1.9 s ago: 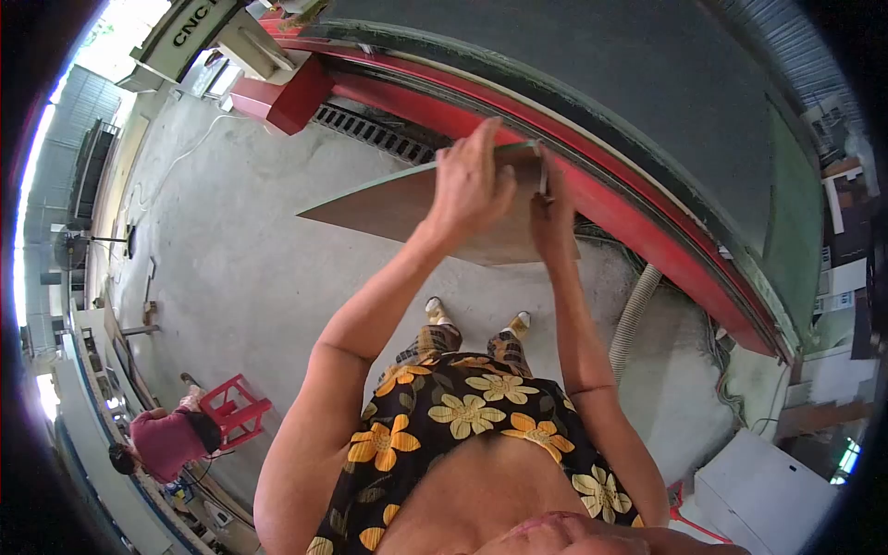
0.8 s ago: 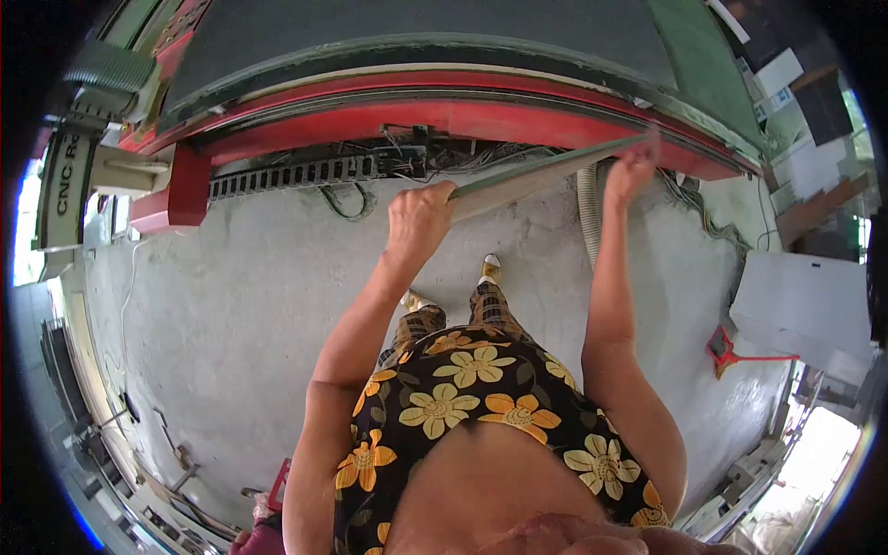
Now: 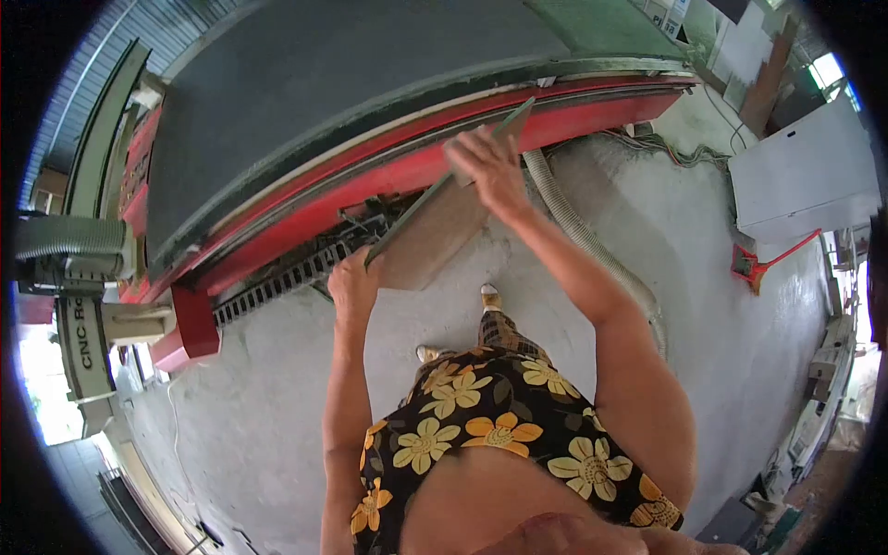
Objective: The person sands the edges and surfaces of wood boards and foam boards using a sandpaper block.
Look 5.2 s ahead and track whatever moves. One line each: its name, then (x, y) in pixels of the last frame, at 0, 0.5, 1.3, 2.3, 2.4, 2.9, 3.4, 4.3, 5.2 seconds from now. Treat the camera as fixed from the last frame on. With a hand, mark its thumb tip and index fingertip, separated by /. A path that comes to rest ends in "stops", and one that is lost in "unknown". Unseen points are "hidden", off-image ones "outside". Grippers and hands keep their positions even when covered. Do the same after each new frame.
brown wood board: (434, 225) (468, 200) (431, 236) (356, 341) (360, 339) (389, 327) (409, 309) (428, 285) (422, 295)
dark red sandpaper: (465, 164) (513, 102) (468, 182) (386, 307) (389, 307) (405, 311) (418, 303) (519, 209) (538, 200)
left hand: (379, 256)/(373, 251) (433, 208)/(419, 184) (426, 203)/(410, 202) (272, 424)/(268, 423) (276, 421)/(272, 420) (301, 400)/(279, 385) (403, 317)/(397, 322) (390, 309)/(380, 309) (351, 339)/(342, 338)
right hand: (474, 167)/(453, 147) (519, 113)/(507, 90) (474, 192)/(463, 170) (390, 311)/(386, 309) (394, 311)/(389, 307) (413, 309)/(414, 307) (426, 301)/(428, 302) (522, 205)/(515, 192) (535, 202)/(531, 199)

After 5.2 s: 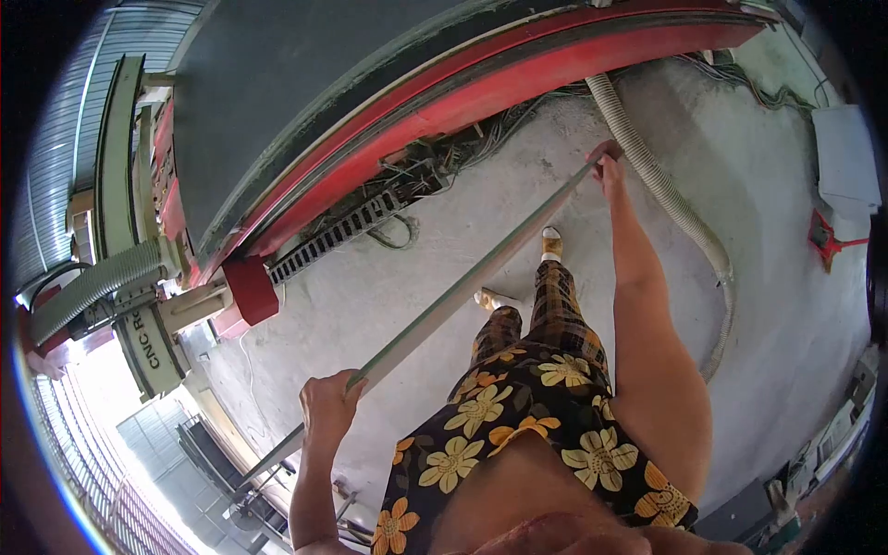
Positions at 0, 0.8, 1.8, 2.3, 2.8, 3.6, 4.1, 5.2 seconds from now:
brown wood board: (451, 300) (475, 231) (444, 211) (332, 243) (343, 277) (339, 280) (331, 310) (353, 295)
dark red sandpaper: (604, 153) (700, 52) (366, 188) (267, 265) (292, 252) (382, 161) (338, 237) (323, 256)
left hand: (364, 380)/(357, 376) (398, 315)/(396, 308) (419, 280)/(418, 273) (316, 260)/(289, 244) (293, 270)/(290, 262) (292, 316)/(288, 306) (298, 348)/(298, 344) (303, 349)/(299, 338)
right hand: (599, 155)/(595, 150) (730, 34)/(705, 49) (329, 185)/(369, 167) (255, 263)/(255, 254) (307, 231)/(270, 230) (397, 146)/(374, 141) (351, 216)/(329, 212) (322, 274)/(325, 233)

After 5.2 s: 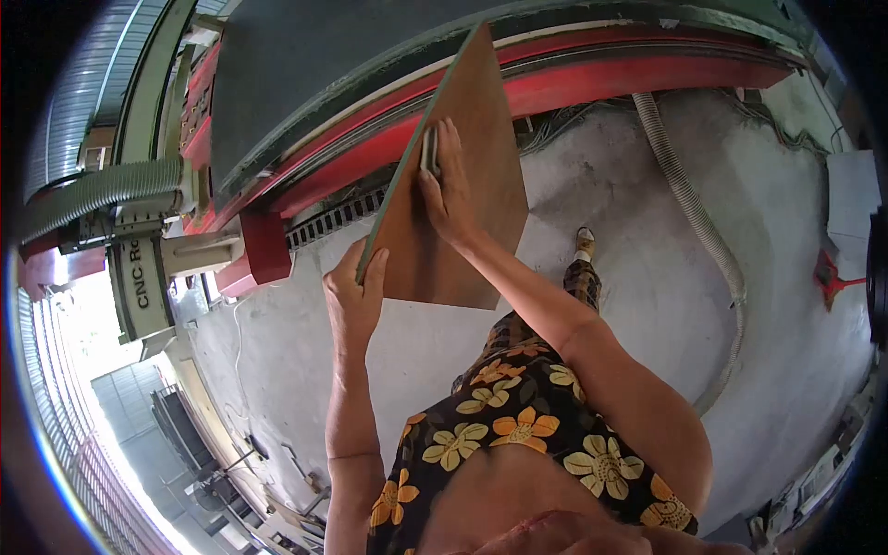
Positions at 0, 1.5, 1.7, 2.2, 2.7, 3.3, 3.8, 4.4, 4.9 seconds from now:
brown wood board: (465, 194) (469, 163) (467, 159) (477, 169) (456, 198) (461, 247) (524, 227) (428, 265) (443, 111)
dark red sandpaper: (431, 151) (510, 93) (534, 117) (534, 20) (538, 28) (471, 222) (561, 213) (452, 219) (671, 122)
left hand: (383, 250)/(377, 240) (391, 240)/(386, 230) (384, 238)/(380, 228) (386, 249)/(382, 239) (376, 273)/(372, 259) (419, 281)/(416, 262) (501, 262)/(466, 202) (436, 316)/(441, 310) (481, 293)/(501, 293)
right hand: (423, 172)/(442, 127) (511, 87)/(514, 77) (520, 121)/(521, 108) (525, 45)/(519, 30) (544, 41)/(538, 33) (467, 235)/(451, 215) (547, 231)/(561, 204) (433, 249)/(462, 216) unknown

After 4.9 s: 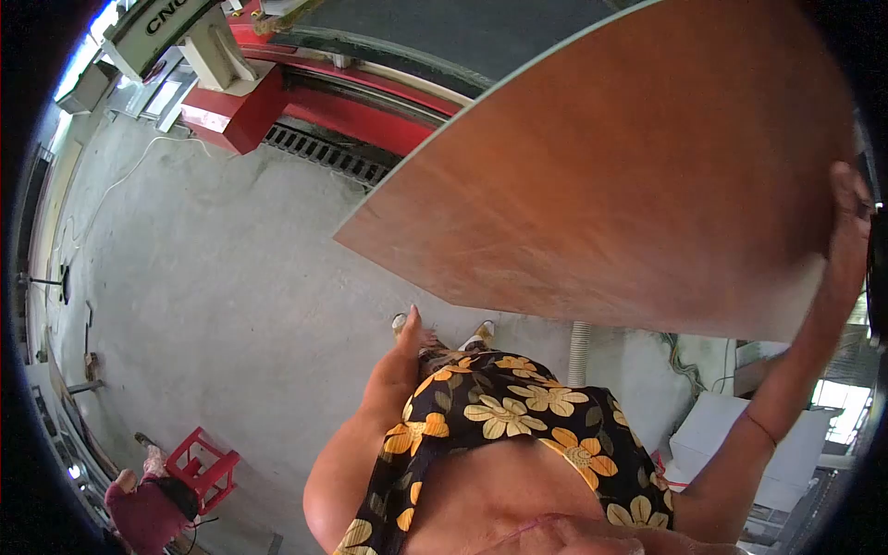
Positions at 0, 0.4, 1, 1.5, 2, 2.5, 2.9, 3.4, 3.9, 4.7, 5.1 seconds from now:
brown wood board: (610, 194) (631, 200) (583, 219) (577, 192) (563, 165) (564, 146) (558, 139) (553, 129) (549, 129) (572, 121) (595, 122)
dark red sandpaper: (677, 288) (719, 308) (759, 330) hidden hidden hidden hidden hidden hidden (714, 196) (716, 253)
left hand: (414, 310)/(424, 321) (448, 259)/(470, 250) (460, 192)/(453, 199) (460, 132)/(451, 138) (445, 97)/(441, 103) (479, 77)/(472, 87) (491, 80)/(483, 88) (478, 90)/(471, 95) (502, 78)/(490, 87) (502, 77)/(495, 86) (496, 79)/(487, 86)

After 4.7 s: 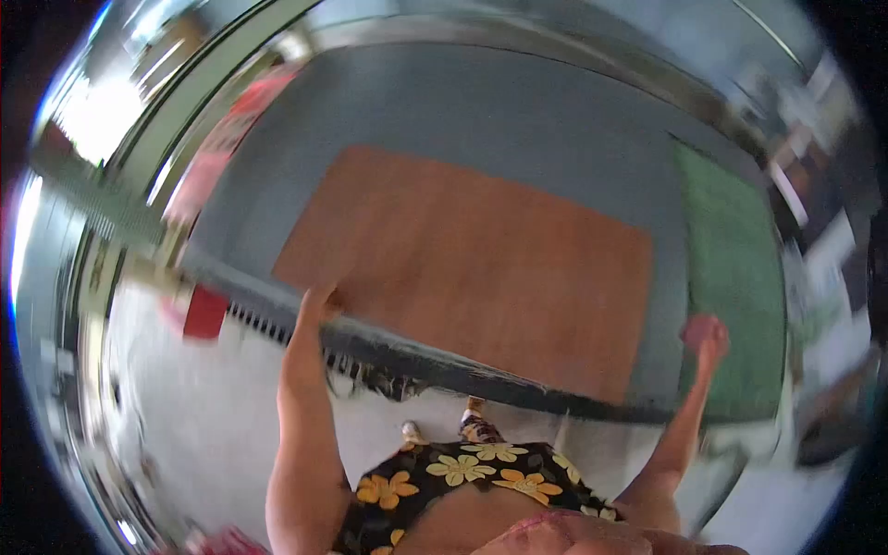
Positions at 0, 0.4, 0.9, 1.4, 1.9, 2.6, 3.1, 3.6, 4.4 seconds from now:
brown wood board: (472, 271) (498, 257) stops
dark red sandpaper: (702, 332) (668, 458) outside outside outside outside outside outside (762, 483)
left hand: (336, 278)/(334, 290) (337, 275)/(334, 285) (347, 277)/(342, 280) (559, 471)/(557, 468) (565, 493)/(560, 493) (614, 480)/(610, 479) (676, 476)/(673, 479) (673, 486)/(671, 489) (702, 465)/(697, 466)
right hand: (715, 320)/(712, 321) (685, 456)/(683, 454) outside outside outside outside outside outside (767, 483)/(764, 483)

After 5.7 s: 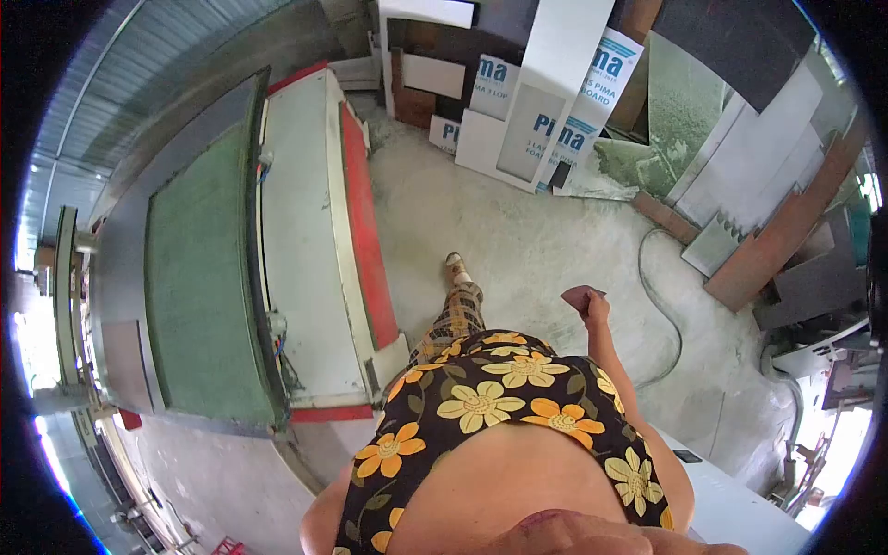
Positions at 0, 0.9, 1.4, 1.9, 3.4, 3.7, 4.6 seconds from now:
dark red sandpaper: (580, 297) (611, 148) (628, 13) outside outside outside hidden
long white board: (558, 62) (558, 62) (558, 62) (573, 9) outside (582, 0) (588, 4)
left hand: (387, 387)/(391, 390) (406, 204)/(410, 210) (453, 212)/(452, 218) (444, 198)/(445, 204) outside outside outside
right hand: (589, 289)/(588, 288) (620, 138)/(622, 144) (636, 8)/(636, 11) outside outside outside (595, 70)/(602, 44)

